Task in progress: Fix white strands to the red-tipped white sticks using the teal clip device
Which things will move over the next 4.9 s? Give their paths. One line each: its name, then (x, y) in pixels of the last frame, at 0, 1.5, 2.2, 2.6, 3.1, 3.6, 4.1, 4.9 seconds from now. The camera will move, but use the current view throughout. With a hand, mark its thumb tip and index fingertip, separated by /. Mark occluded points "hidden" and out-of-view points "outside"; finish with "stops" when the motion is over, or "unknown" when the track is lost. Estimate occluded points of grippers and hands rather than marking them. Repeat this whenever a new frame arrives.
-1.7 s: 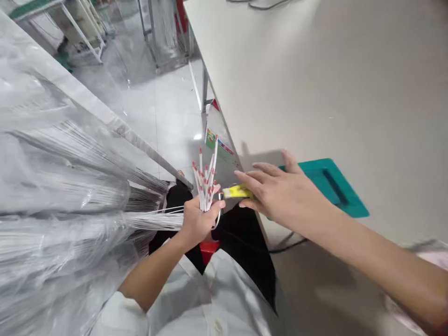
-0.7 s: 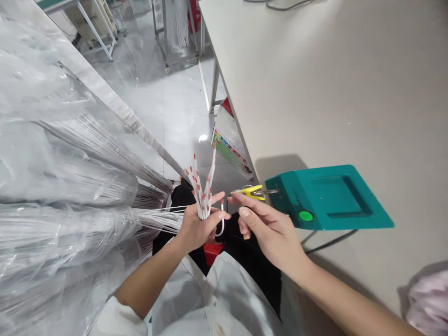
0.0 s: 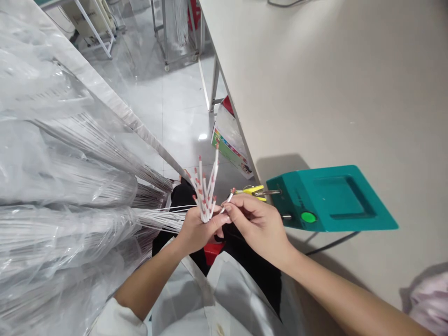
bunch of red-tipped white sticks: (206, 198) (194, 201) (193, 202) (198, 203) (197, 203) (211, 205) (214, 189) (234, 185)
left hand: (228, 216)/(226, 226) (217, 211)/(220, 222) (216, 218)/(218, 225) (221, 218)/(226, 225) (220, 215)/(223, 219) (229, 223)/(231, 207) (233, 206)/(229, 189) (238, 203)/(238, 195)
right hand: (227, 205)/(226, 216) (234, 208)/(226, 209) (220, 216)/(216, 219) (227, 215)/(224, 212) (233, 221)/(230, 220) (234, 216)/(232, 221) (272, 192)/(257, 191) (267, 188)/(269, 201)

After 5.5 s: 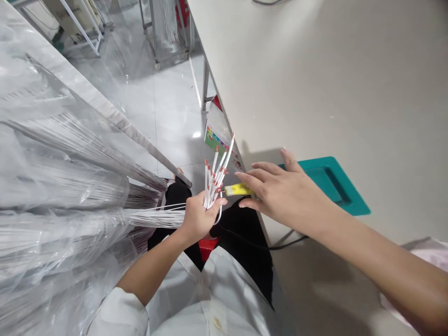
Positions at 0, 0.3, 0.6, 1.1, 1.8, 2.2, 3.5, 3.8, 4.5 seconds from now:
bunch of red-tipped white sticks: (214, 183) (199, 188) (195, 199) (199, 201) (197, 205) (178, 202) (176, 195) (180, 202) (190, 205)
left hand: (223, 200)/(219, 187) (217, 202)/(220, 196) (215, 216)/(218, 198) (214, 215)/(223, 216) (215, 211)/(214, 199) (200, 204)/(195, 192) (199, 204)/(203, 203) (202, 209)/(208, 208) (204, 212)/(208, 220)
right hand: (241, 195)/(238, 176) (237, 207)/(231, 194) (216, 214)/(210, 214) (216, 205)/(214, 216) (217, 204)/(216, 217) (222, 210)/(212, 196) (202, 222)/(200, 232) (214, 209)/(206, 206) (213, 209)/(211, 219)

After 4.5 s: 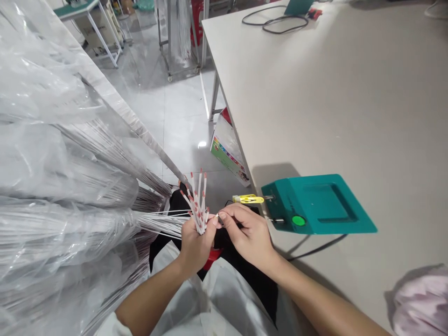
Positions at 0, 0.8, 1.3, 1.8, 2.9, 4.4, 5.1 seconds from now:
bunch of red-tipped white sticks: (199, 210) (191, 210) (195, 210) (187, 206) (195, 206) (207, 200) (203, 207)
left hand: (214, 217)/(217, 225) (213, 219)/(218, 228) (215, 219)/(217, 227) (211, 221)/(214, 229) (215, 218)/(219, 227) (231, 219)/(232, 211) (225, 223)/(225, 209)
right hand: (223, 214)/(220, 224) (220, 214)/(217, 219) (225, 222)/(216, 211) (215, 222)/(212, 221) (224, 217)/(217, 223) (238, 210)/(237, 220) (238, 221)/(235, 218)

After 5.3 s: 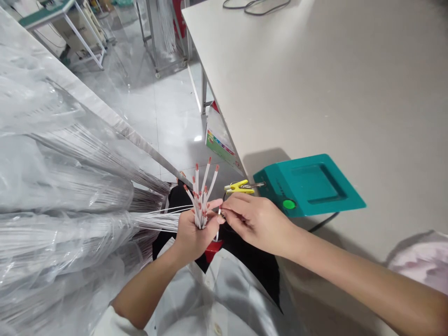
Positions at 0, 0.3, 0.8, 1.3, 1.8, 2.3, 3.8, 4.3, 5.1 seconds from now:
bunch of red-tipped white sticks: (201, 202) (197, 190) (204, 183) (208, 183) (210, 181) (205, 182) (179, 187) (205, 193) (188, 191)
left hand: (221, 218)/(223, 207) (219, 205)/(216, 190) (227, 196)/(220, 183) (230, 198)/(224, 183) (229, 199)/(226, 184) (225, 199)/(221, 185) (202, 194)/(203, 186) (218, 211)/(219, 222) (204, 199)/(210, 204)
right hand: (229, 211)/(227, 221) (249, 189)/(243, 177) (255, 184)/(255, 193) (249, 188)/(252, 187) (246, 190)/(244, 186) (244, 193)/(235, 175) (224, 196)/(216, 187) (212, 202)/(212, 210) (217, 203)/(208, 200)

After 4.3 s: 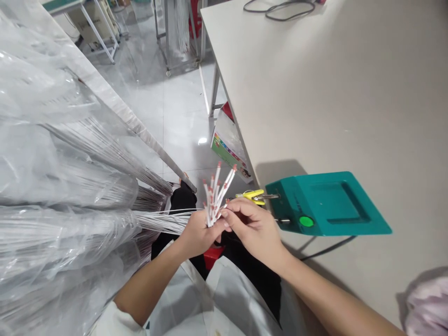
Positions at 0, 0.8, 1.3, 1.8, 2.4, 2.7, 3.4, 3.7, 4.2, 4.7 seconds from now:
bunch of red-tipped white sticks: (216, 200) (199, 196) (203, 196) (189, 199) (187, 200) (185, 200) (188, 201) (199, 204) (199, 207) (209, 191)
left hand: (229, 220)/(228, 232) (215, 207)/(221, 212) (222, 213)/(221, 216) (215, 213)/(217, 215) (215, 217)/(216, 221) (214, 213)/(216, 218) (214, 213)/(217, 216) (222, 220)/(227, 223) (216, 218)/(221, 218) (230, 206)/(228, 193)
right hand: (224, 210)/(224, 218) (230, 212)/(220, 207) (225, 211)/(220, 213) (233, 207)/(228, 212) (218, 216)/(216, 218) (217, 210)/(214, 212) (234, 216)/(228, 213) (230, 219)/(223, 216) (222, 221)/(226, 228) (270, 200)/(254, 189)

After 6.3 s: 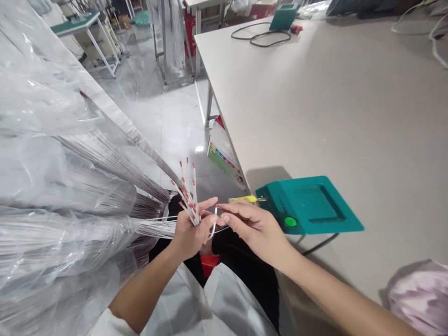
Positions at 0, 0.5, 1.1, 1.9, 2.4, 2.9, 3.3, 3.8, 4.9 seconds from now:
bunch of red-tipped white sticks: (191, 199) (189, 199) (205, 199) (212, 202) (183, 196) (195, 199) (186, 197) (185, 200) (207, 206)
left hand: (217, 215)/(217, 199) (212, 215)/(211, 198) (220, 222)/(226, 223) (219, 226)/(217, 239) (208, 214)/(208, 220) (214, 222)/(214, 230) (211, 214)/(210, 221) (209, 214)/(209, 218) (211, 217)/(213, 220)
right hand: (225, 216)/(218, 213) (220, 211)/(215, 204) (214, 212)/(211, 219) (229, 222)/(223, 229) (232, 212)/(222, 212) (221, 217)/(215, 224) (225, 211)/(218, 211) (220, 218)/(218, 219) (226, 216)/(222, 214)

